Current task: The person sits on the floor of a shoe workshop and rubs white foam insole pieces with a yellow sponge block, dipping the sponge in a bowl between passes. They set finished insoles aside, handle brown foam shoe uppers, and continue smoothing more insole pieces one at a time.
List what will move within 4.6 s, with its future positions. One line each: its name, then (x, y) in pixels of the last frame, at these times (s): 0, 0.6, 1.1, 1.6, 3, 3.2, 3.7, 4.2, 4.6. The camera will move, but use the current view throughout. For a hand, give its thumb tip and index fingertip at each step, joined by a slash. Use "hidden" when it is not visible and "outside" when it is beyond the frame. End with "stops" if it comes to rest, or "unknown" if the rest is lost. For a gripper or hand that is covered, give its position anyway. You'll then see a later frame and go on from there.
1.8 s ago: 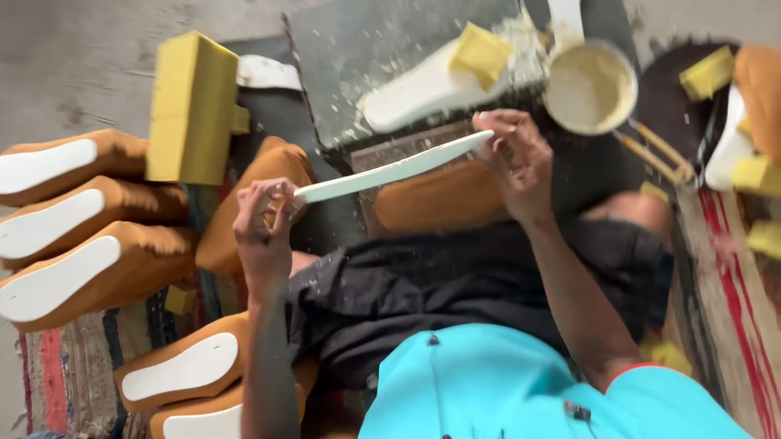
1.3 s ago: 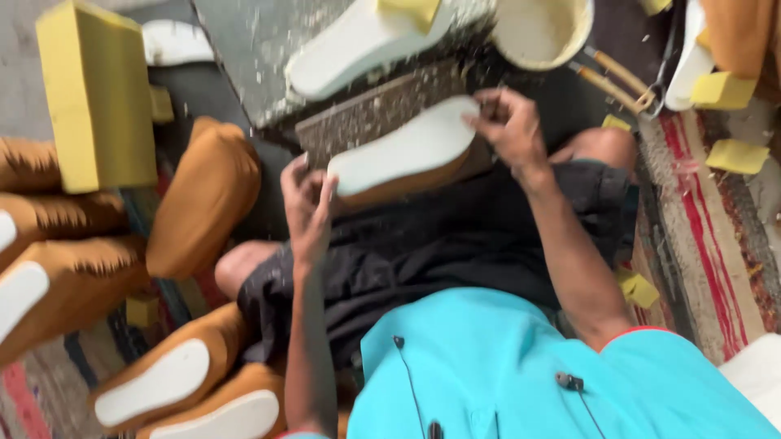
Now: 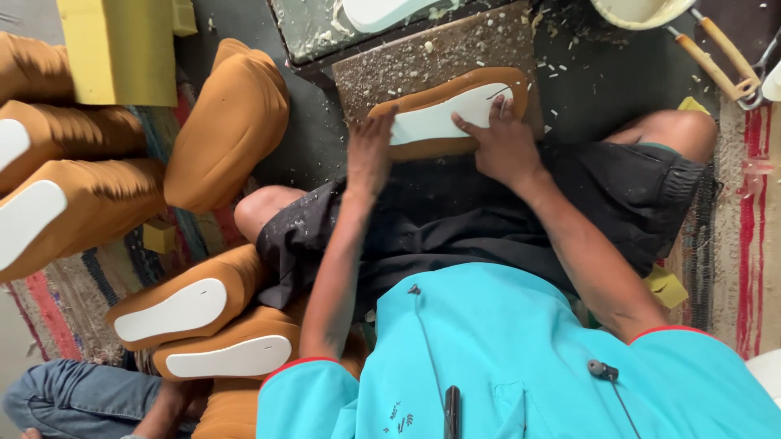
white foam insole: (444, 118) (462, 119) (462, 119) (462, 119) hidden hidden hidden hidden hidden
white foam insole: (384, 10) (384, 10) (384, 10) (384, 10) (384, 10) (384, 10) (384, 10) outside outside
brown oval fabric piece: hidden (222, 133) (224, 114) (434, 204) (444, 101) (451, 99) (520, 110) stops
left hand: (389, 136)/(384, 101) (273, 121)/(272, 110) (195, 76)/(193, 71) (397, 227)/(396, 188) (368, 121)/(354, 114) (366, 112)/(341, 101) (366, 33)/(352, 4) (353, 42)/(350, 13) (355, 35)/(372, 6)
right hand: (482, 141)/(460, 115) (515, 157)/(539, 134) (463, 170)/(479, 134) (497, 178)/(486, 163) (498, 74)/(515, 65) (509, 60)/(532, 50) outside outside outside

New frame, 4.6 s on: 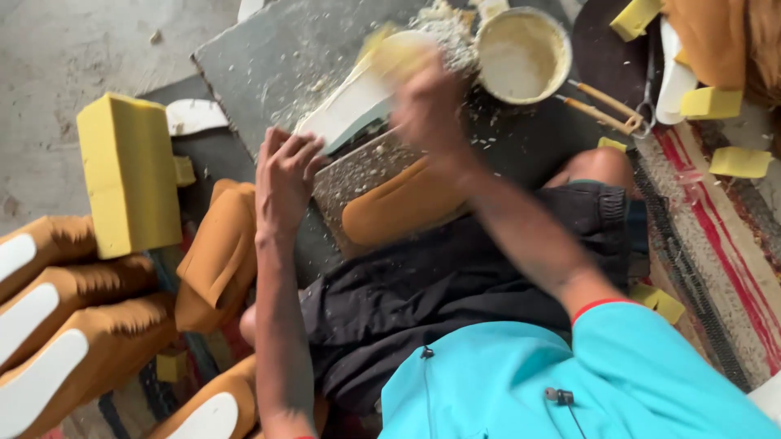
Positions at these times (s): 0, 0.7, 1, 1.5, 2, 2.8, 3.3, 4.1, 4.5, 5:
yellow sponge: (390, 55) (367, 81) (338, 163) (415, 69) (409, 79) (406, 93) stops
white foam insole: (356, 101) (346, 127) (396, 78) (356, 101) (314, 194) (402, 209) stops
brown oval fabric piece: (217, 252) (217, 252) (217, 252) (217, 252) (217, 252) (217, 252) (217, 252) (217, 252) (217, 252) (194, 262)
left hand: (316, 164)/(324, 144) (387, 24)/outside (409, 25)/outside (311, 160)/(310, 148) (240, 239)/(231, 230) (346, 241)/(316, 224) (360, 229)/(340, 225) (321, 229)/(319, 217) (362, 240)/(368, 222) (231, 261)/(213, 270)
right hand: (410, 89)/(395, 62) (390, 103)/(388, 71) (369, 185)/(356, 158) (441, 96)/(438, 73) (418, 122)/(418, 83) (456, 178)/(471, 156) (462, 197)/(445, 191) (472, 202)/(464, 196) (436, 227)/(406, 208) (546, 175)/(536, 175)

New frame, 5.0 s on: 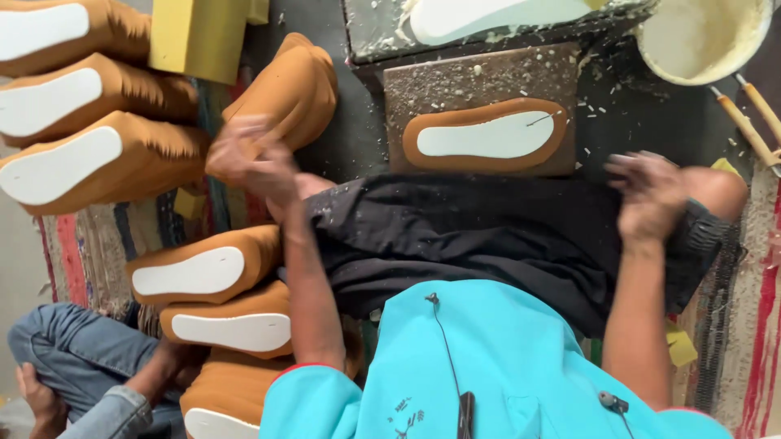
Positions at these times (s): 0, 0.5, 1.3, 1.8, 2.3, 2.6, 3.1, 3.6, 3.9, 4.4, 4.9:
yellow sponge: outside outside outside outside outside outside outside outside outside outside (715, 11)
white foam insole: (494, 15) (494, 15) (494, 15) (494, 15) (494, 15) (494, 15) (494, 15) (494, 15) (494, 15) outside outside
brown oval fabric piece: (271, 112) (506, 158) (476, 195) (483, 222) (545, 161) (540, 134) (492, 127) (492, 138) (559, 121) stops
left hand: (278, 132)/(257, 136) (400, 177)/(392, 151) (464, 217)/(441, 181) (420, 229)/(409, 205) (436, 187)/(428, 163) (420, 154)/(410, 133) (409, 148)/(400, 139) (414, 150)/(401, 144) (424, 108)/(413, 89) (432, 48)/(429, 14) (430, 23)/outside
right hand: (650, 163)/(637, 159) (502, 186)/(567, 103) (485, 243)/(499, 175) (505, 249)/(505, 221) (584, 159)/(596, 145) (582, 120)/(595, 111) (535, 122)/(558, 119) (551, 121)/(570, 118) (626, 58)/(659, 62) (709, 13)/outside (694, 31)/(728, 9)

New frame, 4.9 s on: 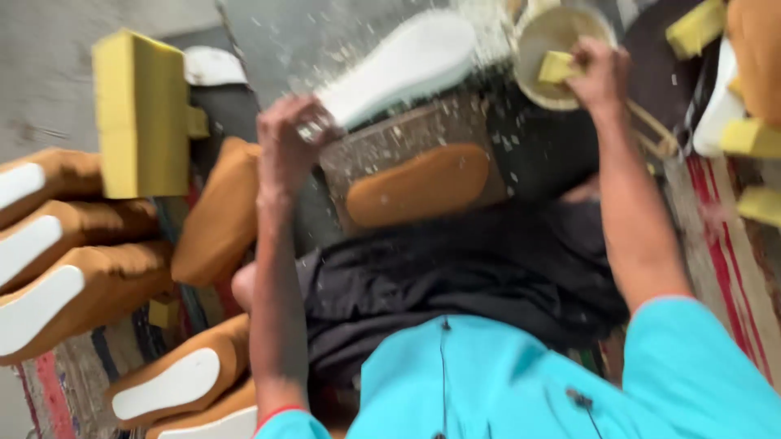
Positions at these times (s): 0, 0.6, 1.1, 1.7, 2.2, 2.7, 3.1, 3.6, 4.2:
yellow sponge: (559, 67) (376, 68) (418, 23) (355, 168) (465, 56) (437, 73) stops
white foam insole: (393, 69) (412, 63) (384, 96) (422, 74) (387, 87) (329, 196) (382, 247) (430, 203) (409, 209)
left hand: (334, 125)/(326, 108) (331, 135)/(335, 124) (340, 157)/(337, 148) (418, 41)/outside (326, 142)/(325, 126) (238, 226)/(227, 215) (308, 271)/(305, 259) (359, 227)/(321, 196) (363, 216)/(339, 198)
right hand: (560, 77)/(578, 58) (402, 87)/(405, 65) (433, 54)/(446, 37) (382, 188)/(375, 161) (476, 87)/(476, 62) (427, 117)/(438, 75) (456, 170)/(465, 135) (498, 168)/(511, 151) (474, 175)/(493, 165)

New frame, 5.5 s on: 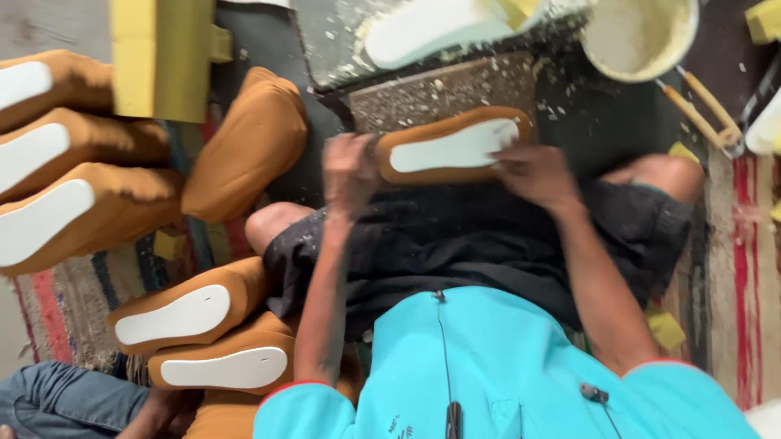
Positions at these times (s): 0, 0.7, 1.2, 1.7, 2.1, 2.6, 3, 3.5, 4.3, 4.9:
brown oval fabric piece: (245, 144) (395, 173) (528, 150) (534, 102) (500, 108) (456, 131) (481, 126) stops
left hand: (368, 154)/(372, 142) (362, 198)/(352, 191) (408, 208)/(413, 183) (384, 156)/(380, 138) (381, 147)/(375, 136) (379, 152)/(369, 145) (289, 187)/(282, 177) (245, 202)/(225, 196) (363, 176)/(348, 158) (363, 165)/(348, 154)
right hand: (507, 166)/(499, 151) (446, 209)/(479, 153) (567, 177)/(576, 154) (542, 116)/(546, 108) (533, 114)/(541, 107) (502, 126)/(515, 128) (553, 145)/(561, 142) (540, 148)/(547, 149) (517, 174)/(533, 122) (512, 162)/(532, 126)

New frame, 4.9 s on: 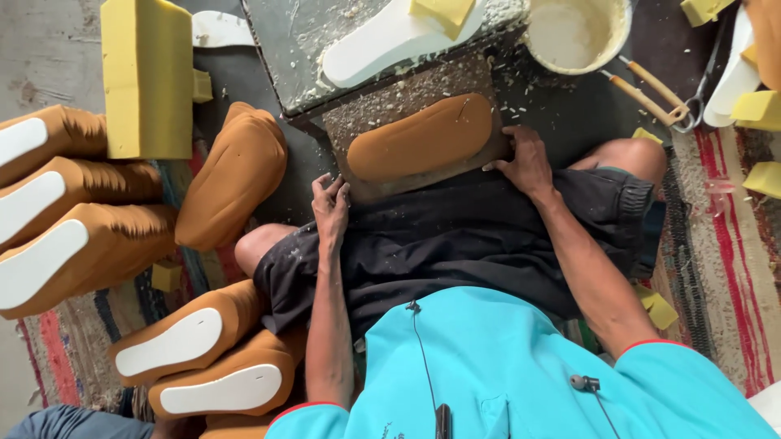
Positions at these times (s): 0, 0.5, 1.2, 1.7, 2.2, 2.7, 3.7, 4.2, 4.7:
yellow sponge: (442, 12) (442, 12) (563, 21) outside (379, 14) (398, 49) outside outside outside
white foam insole: (393, 40) (393, 40) (412, 20) (403, 27) (427, 10) (446, 15) (344, 45) (395, 152) (432, 123)
brown speckled work board: (415, 124) (434, 122) stops
left hand: (345, 185)/(330, 176) (333, 157)/(318, 145) (351, 85)/(344, 70) (352, 86)/(361, 68) (358, 96)/(367, 80) outside (264, 91)/(252, 71) (296, 179)/(292, 169) (359, 160)/(327, 138)
right hand: (490, 165)/(504, 128) (513, 118)/(524, 118) (581, 15)/(585, 13) (432, 32)/(441, 6) (415, 27)/(409, 4) (386, 70)/(389, 38) outside (468, 94)/(469, 66) (501, 96)/(521, 73)

